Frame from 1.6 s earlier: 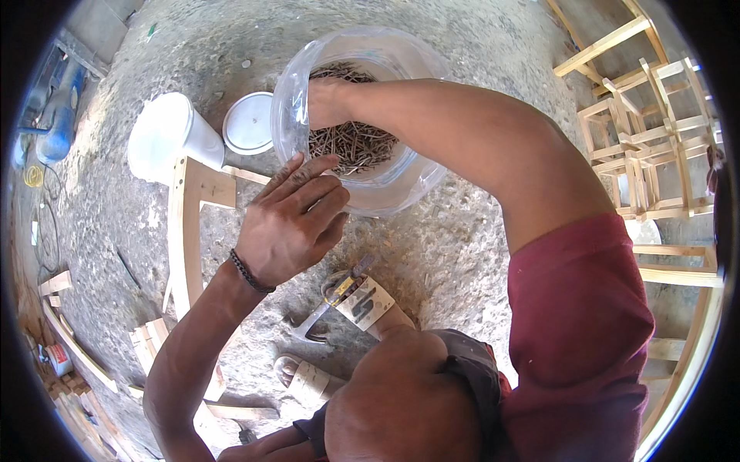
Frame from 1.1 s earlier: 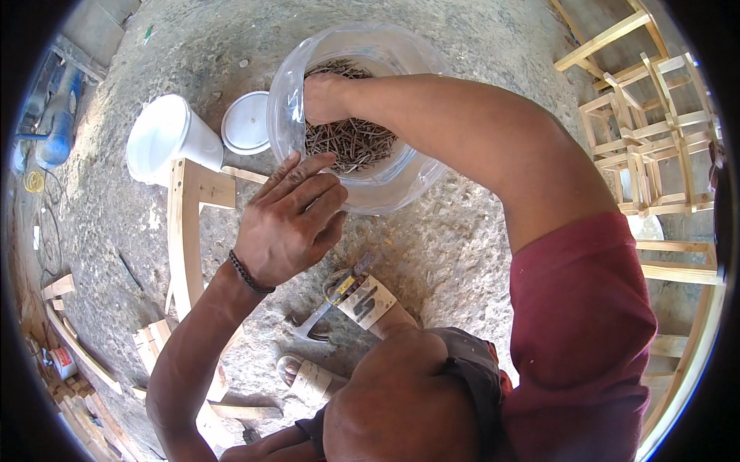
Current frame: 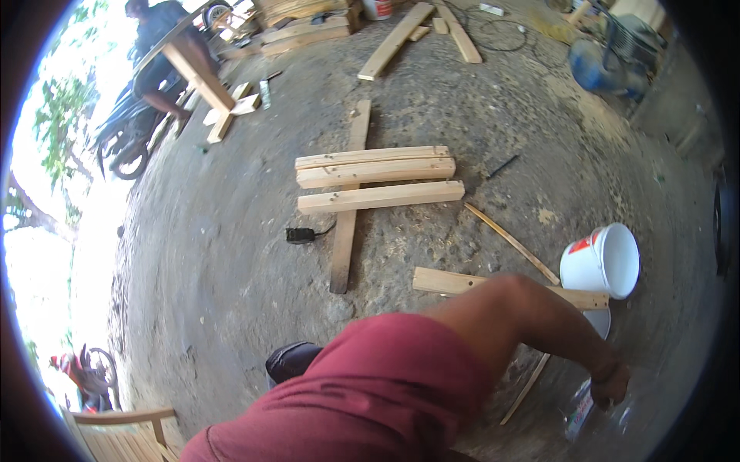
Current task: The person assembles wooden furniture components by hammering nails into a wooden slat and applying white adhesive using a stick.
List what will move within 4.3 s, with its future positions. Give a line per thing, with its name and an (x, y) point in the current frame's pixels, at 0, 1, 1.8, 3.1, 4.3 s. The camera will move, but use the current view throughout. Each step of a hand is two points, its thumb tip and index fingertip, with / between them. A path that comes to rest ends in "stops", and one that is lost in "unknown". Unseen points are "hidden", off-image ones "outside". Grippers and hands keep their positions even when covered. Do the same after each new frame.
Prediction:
clear plastic jug of nails: (601, 416) (600, 400) stops
claw hammer: hidden (452, 385) (523, 352) (499, 332) (508, 331)
wooden slat frame with two legs: (497, 288) (489, 296) (497, 301) stops
long steel nail: hidden (449, 278) (465, 279) stops
left hand: (599, 414)/(607, 403) (431, 278)/(441, 269) (438, 279)/(455, 270) (444, 281)/(454, 272) (438, 280)/(449, 272)

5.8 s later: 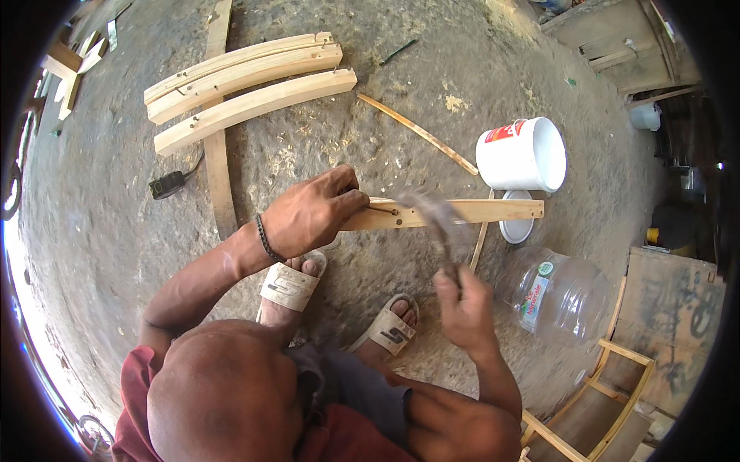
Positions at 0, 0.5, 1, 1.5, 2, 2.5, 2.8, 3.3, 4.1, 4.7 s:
claw hammer: (445, 246) (462, 257) (475, 244) (478, 239) (496, 237) (481, 242) (471, 242) (462, 237) (447, 239) (447, 238)
wooden slat frame with two legs: (410, 214) (412, 230) (425, 206) (428, 211) (435, 198) (433, 209) (432, 211) (429, 209) (431, 202) (430, 202)
long steel nail: (380, 210) (374, 225) (380, 212) (381, 210) (382, 203) (384, 196) (383, 199) (384, 175) (380, 193) (381, 195)
left hand: (355, 214)/(363, 200) (344, 221)/(354, 208) (356, 215)/(361, 205) (358, 209)/(361, 198) (370, 180)/(374, 170) (364, 197)/(372, 188) (364, 194)/(370, 186) (359, 182)/(364, 170) (364, 194)/(369, 185) (360, 193)/(368, 184)
right hand: (447, 278)/(447, 280) (442, 294)/(436, 292) (457, 276)/(449, 280) (462, 267)/(454, 274) (481, 265)/(467, 270) (467, 271)/(457, 275) (457, 272)/(451, 275) (453, 262)/(446, 267) (437, 261)/(434, 266) (438, 261)/(437, 266)

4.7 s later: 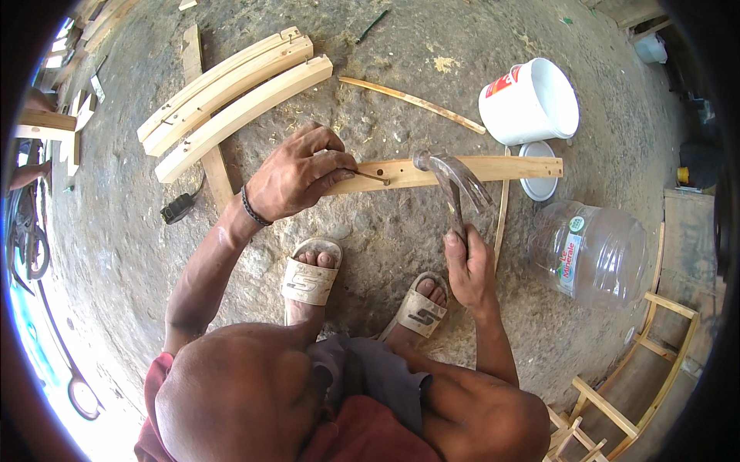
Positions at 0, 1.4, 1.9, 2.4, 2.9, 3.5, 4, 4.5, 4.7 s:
claw hammer: (456, 208) (481, 202) (473, 199) (467, 212) (450, 221) (453, 268) (454, 274) stops
wooden slat frame with two legs: (423, 172) (414, 175) (409, 178) (407, 176) (419, 177) (433, 180) (460, 180) (430, 173) (378, 174)
long steel nail: (369, 176) (377, 179) (375, 181) (374, 179) (376, 178) (406, 132) (383, 139) (319, 138) (269, 151)
left hand: (347, 178)/(352, 166) (349, 186)/(357, 168) (353, 181)/(357, 168) (349, 182)/(356, 166) (345, 187)/(351, 170) (369, 165)/(379, 151) (364, 202)/(390, 156) (303, 196)/(323, 151) (263, 204)/(270, 159)
right hand: (448, 235)/(451, 240) (476, 242)/(471, 248) (470, 239)/(464, 241) (461, 267)/(466, 255) (461, 267)/(460, 273) (451, 277)/(462, 273) (472, 224)/(471, 217) (476, 185)/(459, 165) (422, 180)/(409, 167)

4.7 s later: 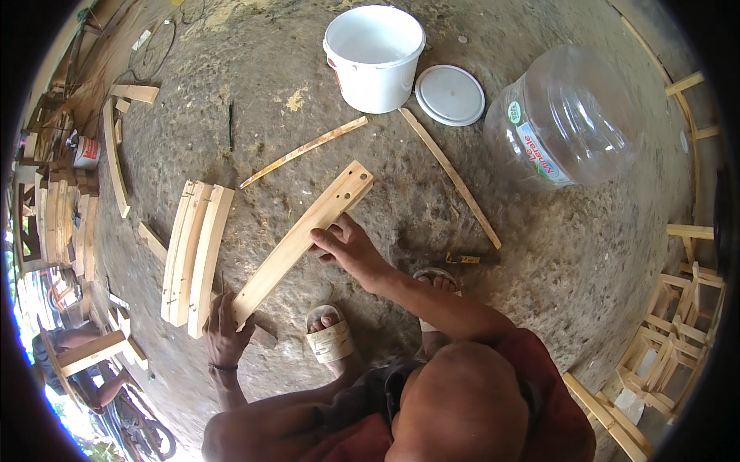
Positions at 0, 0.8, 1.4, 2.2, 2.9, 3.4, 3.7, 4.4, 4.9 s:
claw hammer: (458, 259) (458, 259) (431, 258) (429, 199) (700, 251) (433, 182) (438, 169) (458, 182) (418, 235)
wooden slat frame with two legs: (296, 243) (289, 256) (276, 248) (281, 257) (284, 254) (279, 260) (275, 263) (282, 272) (282, 270)
long steel nail: (223, 283) (337, 203) (325, 191) (334, 197) (340, 196) (334, 201) (333, 202) (341, 220) (341, 220)
left hand: (248, 316)/(226, 289) (311, 221)/(313, 200) (307, 205)/(308, 192) (315, 216)/(312, 204) (319, 216)/(312, 203) (320, 220)/(315, 208) (317, 220)/(312, 209) (321, 233)/(321, 221) (325, 234)/(321, 221)
right hand: (315, 227)/(314, 216) (438, 268)/(440, 245) (453, 272)/(452, 254) (442, 235)/(436, 230) (625, 207)/(588, 212) (439, 225)/(443, 230) (460, 218)/(449, 215) (453, 222)/(453, 225) (433, 255)/(439, 253)

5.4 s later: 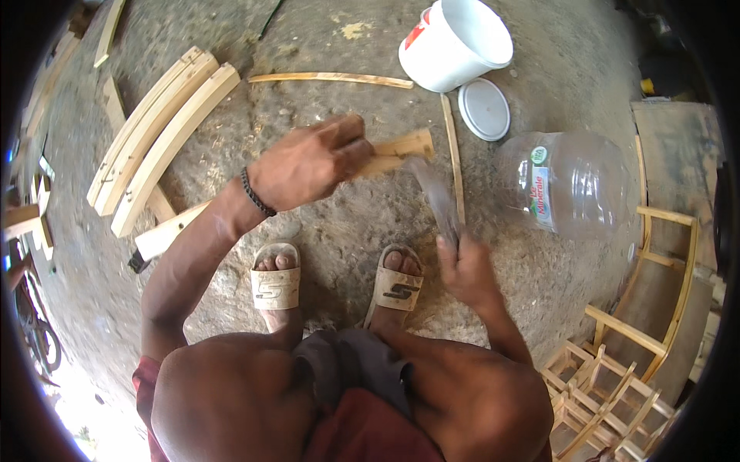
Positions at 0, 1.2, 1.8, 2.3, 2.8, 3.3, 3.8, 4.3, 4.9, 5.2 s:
claw hammer: (445, 217) (479, 162) (634, 176) (495, 143) (460, 163) (467, 162) (459, 168) (705, 305) (457, 174) (660, 234)
wooden slat frame with two legs: (287, 187) (281, 165) (273, 163) (277, 167) (281, 162) (277, 157) (275, 169) (281, 165) (270, 167) (268, 168)
long steel nail: hidden (392, 114) (389, 114) (392, 120) (398, 118) (398, 112) (392, 127) (398, 125) (387, 131) (385, 131)
left hand: (349, 167)/(351, 152) (370, 127)/(364, 114) (369, 126)/(360, 114) (369, 129)/(364, 116) (375, 130)/(371, 116) (372, 125)/(368, 115) (369, 135)/(362, 125) (373, 134)/(361, 126) (362, 139)/(358, 129) (356, 141)/(352, 128)
right hand: (475, 243)/(472, 243) (485, 181)/(466, 199) (592, 181)/(585, 173) (482, 160)/(464, 182) (469, 177)/(464, 190) (509, 188)/(504, 179) (458, 189)/(458, 199) (662, 248)/(643, 233) (457, 196)/(454, 209) (631, 230)/(612, 208)

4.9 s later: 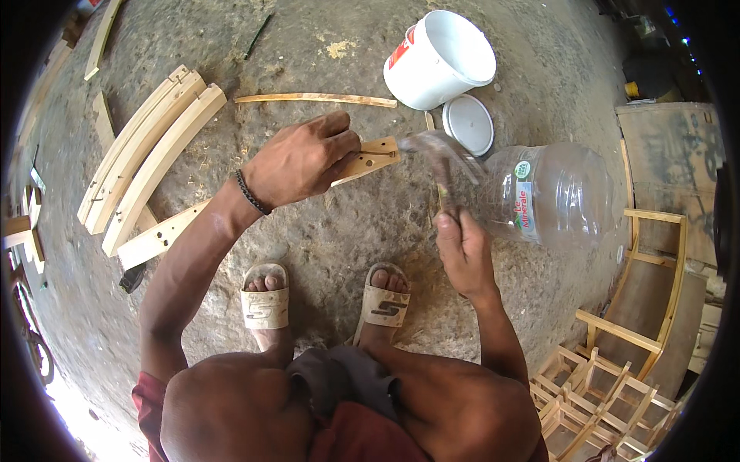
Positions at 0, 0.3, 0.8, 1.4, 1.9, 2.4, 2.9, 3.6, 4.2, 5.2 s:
claw hammer: (444, 191) (645, 244) (514, 187) (439, 259) (439, 271) stops
wooden slat frame with two legs: (261, 189) (259, 190) (253, 193) (270, 198) (368, 145) (188, 159) (217, 155) (295, 183) (344, 180) (344, 180)
long steel nail: (376, 154) (374, 154) (371, 157) (383, 199) (299, 172) (201, 144) (121, 124) (209, 115) (179, 135) hidden
left hand: (351, 161)/(347, 152) (345, 164)/(341, 151) (350, 170)/(350, 154) (367, 189)/(394, 168) (267, 51)/(294, 17) (99, 70)/(99, 61) (126, 149)/(139, 126) (206, 140)/(218, 142) (180, 157)/(186, 143) unknown
right hand: (444, 216)/(441, 228) (613, 246)/(595, 226) (489, 219)/(472, 231) (445, 263)/(455, 254) outside (317, 179)/(346, 87) (312, 177)/(315, 132) (341, 194)/(335, 164) (350, 233)/(354, 215) (437, 180)/(443, 171)

